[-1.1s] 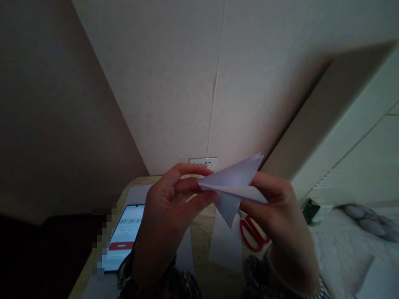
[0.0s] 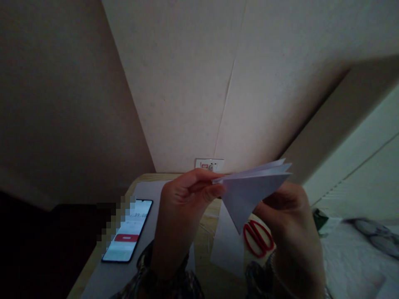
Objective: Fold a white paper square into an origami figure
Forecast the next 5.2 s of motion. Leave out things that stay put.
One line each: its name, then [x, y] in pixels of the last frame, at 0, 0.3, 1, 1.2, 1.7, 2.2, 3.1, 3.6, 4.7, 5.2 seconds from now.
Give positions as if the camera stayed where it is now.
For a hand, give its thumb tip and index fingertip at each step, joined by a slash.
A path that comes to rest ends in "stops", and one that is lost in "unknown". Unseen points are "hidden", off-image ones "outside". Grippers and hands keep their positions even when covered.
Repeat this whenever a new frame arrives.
folded white origami paper: [245, 190] [244, 192] [233, 194] [234, 195] [233, 189] [228, 189] [217, 197] [220, 196] [220, 188] [226, 192]
left hand: [229, 182]/[226, 184] [225, 177]/[226, 180] [213, 189]/[221, 200] [211, 187]/[221, 200] [213, 181]/[217, 185] [220, 193]/[222, 190] [219, 188]/[224, 173] [207, 183]/[224, 180] [203, 176]/[210, 167] [207, 180]/[223, 170]
right hand: [229, 192]/[243, 207] [227, 193]/[242, 210] [241, 201]/[246, 211] [240, 202]/[247, 214] [234, 196]/[240, 211] [237, 192]/[238, 216] [228, 185]/[232, 191] [233, 183]/[236, 189] [242, 186]/[236, 183] [242, 181]/[239, 175]

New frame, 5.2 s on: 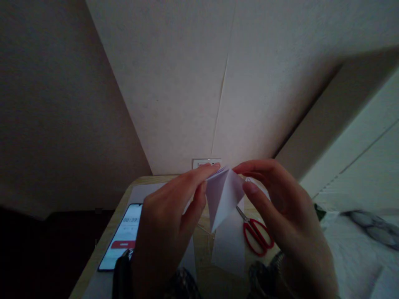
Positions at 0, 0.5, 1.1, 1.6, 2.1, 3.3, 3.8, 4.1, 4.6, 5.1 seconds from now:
folded white origami paper: [223, 194] [226, 200] [234, 212] [229, 222] [227, 224] [229, 220] [231, 217] [227, 218] [220, 209] [222, 201]
left hand: [203, 182]/[220, 171] [216, 198]/[230, 192] [221, 213]/[232, 211] [221, 205]/[241, 217] [218, 197]/[235, 203] [221, 202]/[239, 201] [215, 200]/[228, 198] [212, 196]/[217, 189] [206, 186]/[213, 202] [210, 185]/[215, 207]
right hand: [240, 181]/[237, 176] [231, 198]/[234, 209] [238, 207]/[235, 219] [236, 210]/[233, 223] [232, 201]/[236, 207] [232, 194]/[236, 203] [230, 191]/[234, 200] [227, 190]/[232, 207] [222, 195]/[227, 205] [231, 185]/[235, 205]

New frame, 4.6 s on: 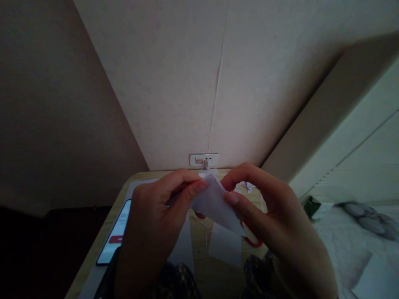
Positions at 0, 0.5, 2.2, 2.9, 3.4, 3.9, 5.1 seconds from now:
folded white origami paper: [214, 202] [217, 194] [205, 185] [210, 182] [222, 181] [247, 190] [206, 165]
left hand: [200, 180]/[208, 195] [205, 178]/[210, 200] [197, 163]/[209, 182] [217, 173]/[217, 191] [229, 179]/[230, 187] [215, 178]/[225, 173] [196, 166]/[181, 152]
right hand: [216, 188]/[222, 198] [226, 178]/[230, 198] [219, 193]/[212, 190] [227, 184]/[226, 190] [224, 180]/[230, 185] [241, 179]/[241, 184] [224, 185]/[220, 180]

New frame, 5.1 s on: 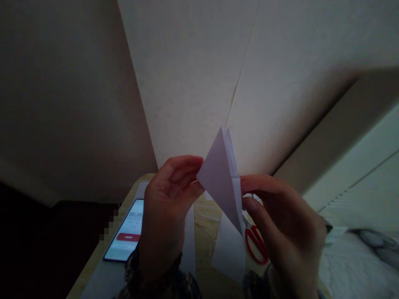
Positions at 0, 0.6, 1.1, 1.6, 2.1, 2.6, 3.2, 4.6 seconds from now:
folded white origami paper: [223, 175] [242, 179] [241, 176] [240, 173] [238, 173] [240, 173] [239, 173] [216, 204]
left hand: [213, 175]/[203, 162] [229, 182]/[231, 182] [219, 181]/[227, 181] [214, 179]/[221, 174] [221, 181]/[224, 175] [218, 180]/[216, 160] [216, 177]/[212, 158] [218, 186]/[215, 189]
right hand: [239, 196]/[237, 190] [243, 181]/[241, 191] [241, 182]/[241, 193] [244, 179]/[243, 188] [242, 179]/[241, 189] [244, 182]/[246, 189] [244, 179]/[244, 190] [218, 198]/[225, 216]

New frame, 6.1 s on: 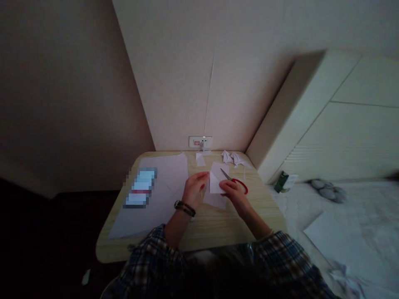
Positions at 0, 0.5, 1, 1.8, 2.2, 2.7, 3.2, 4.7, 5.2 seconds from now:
folded white origami paper: [216, 184] [205, 187] [203, 152] [200, 139] [203, 128] [198, 131] [197, 132] [204, 131] [203, 138]
right hand: [215, 182]/[214, 178] [206, 192]/[208, 184] [199, 159]/[201, 150] [198, 139]/[195, 134] [198, 127]/[202, 128] [201, 124]/[206, 134] [203, 127]/[208, 120] [213, 126]/[213, 131] [207, 132]/[207, 135]

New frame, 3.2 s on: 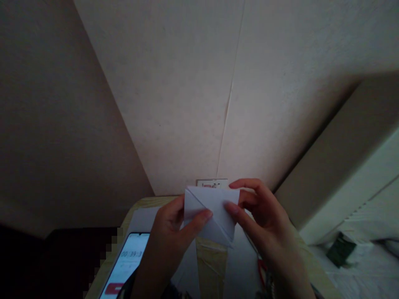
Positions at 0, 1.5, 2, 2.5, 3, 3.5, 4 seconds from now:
folded white origami paper: [211, 213] [228, 226] [225, 236] [220, 243] [214, 249] [224, 244] [224, 243]
left hand: [214, 207]/[210, 205] [231, 233]/[207, 235] [227, 245]/[229, 221] [227, 254]/[222, 238] [228, 251]/[235, 225] [236, 243]/[234, 255] [239, 250]/[234, 243]
right hand: [223, 204]/[230, 189] [245, 222]/[246, 233] [233, 231]/[235, 243] [225, 234]/[226, 247] [217, 263]/[219, 266] [231, 227]/[234, 241] [232, 223]/[236, 243]

